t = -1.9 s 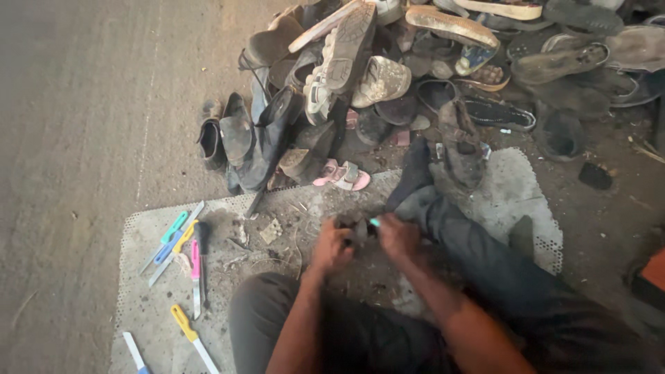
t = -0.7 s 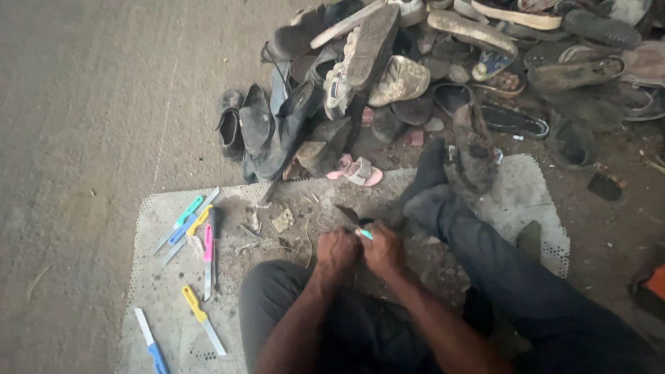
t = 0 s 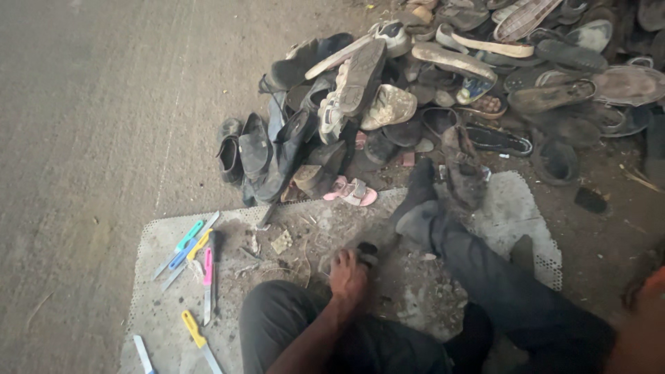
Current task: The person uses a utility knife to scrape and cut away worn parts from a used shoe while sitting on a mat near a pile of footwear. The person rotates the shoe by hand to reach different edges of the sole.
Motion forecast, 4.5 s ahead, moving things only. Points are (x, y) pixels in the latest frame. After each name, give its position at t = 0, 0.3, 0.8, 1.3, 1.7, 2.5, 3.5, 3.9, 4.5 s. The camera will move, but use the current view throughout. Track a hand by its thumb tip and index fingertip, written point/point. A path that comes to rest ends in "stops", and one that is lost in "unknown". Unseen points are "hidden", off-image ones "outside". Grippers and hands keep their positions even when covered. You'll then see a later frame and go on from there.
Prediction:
teal-handled utility knife: (480, 244) (550, 241) (434, 250) (383, 261) (385, 294) (397, 311) (400, 293) (399, 289) (398, 282)
worn dark gray shoe: (368, 247) (371, 240) (376, 240) (374, 247) (376, 251) (390, 259) (404, 253) (370, 228) (347, 231)
left hand: (363, 272)/(364, 263) (365, 272)/(364, 268) (379, 252)/(376, 244) (381, 246)/(373, 238) (382, 248)/(375, 249) (373, 243)/(391, 245) (400, 275)/(402, 271) (400, 276)/(400, 266) (392, 246)/(392, 241)
right hand: (568, 248)/(568, 248) (534, 239)/(528, 237) (434, 257)/(427, 258) (385, 265)/(387, 262) (383, 305)/(385, 296) (392, 315)/(397, 309) (394, 299)/(397, 297) (397, 289)/(406, 266) (395, 280)/(395, 278)

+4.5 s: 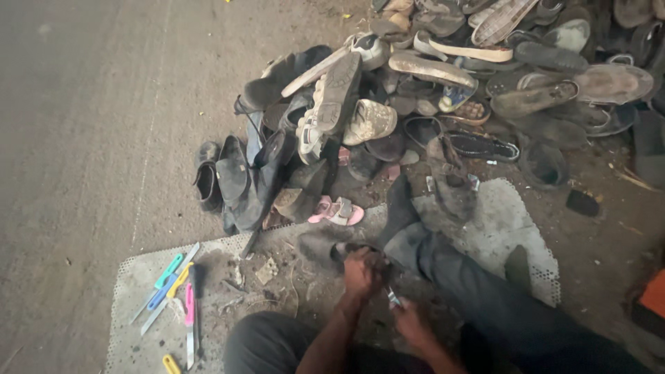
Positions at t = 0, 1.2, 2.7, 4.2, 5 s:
teal-handled utility knife: (393, 297) (382, 268) (369, 324) (375, 359) (359, 271)
worn dark gray shoe: (335, 252) (331, 287) (348, 281) (373, 277) (354, 267)
left hand: (382, 265)/(382, 259) (367, 257)/(361, 253) (336, 300)/(334, 287) (368, 281)/(372, 274) (348, 289)/(334, 291)
right hand: (389, 295)/(390, 293) (382, 273)/(386, 275) (369, 328)/(374, 322) (368, 368)/outside (368, 290)/(363, 277)

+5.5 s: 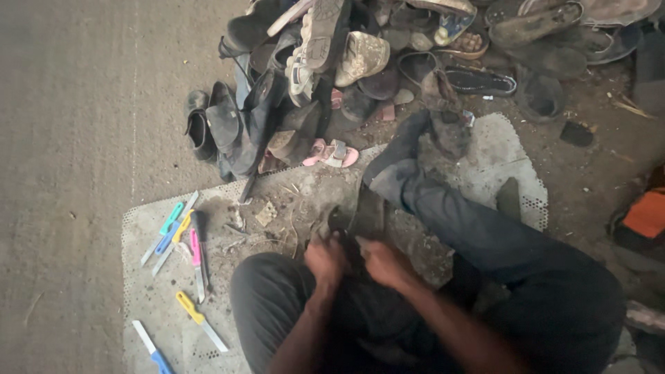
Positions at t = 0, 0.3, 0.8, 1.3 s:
teal-handled utility knife: (359, 241) (378, 269) (428, 265) (420, 253)
worn dark gray shoe: (366, 221) (370, 222) (370, 222) (370, 200)
dark gray shoe upper piece: (332, 226) (327, 231) (280, 248) hidden
left hand: (335, 234)/(326, 239) (332, 245)/(323, 240) (281, 262)/(274, 256) (380, 228)/(368, 225)
right hand: (369, 255)/(360, 244) (383, 273)/(383, 273) (439, 280)/(439, 280) (400, 262)/(405, 267)

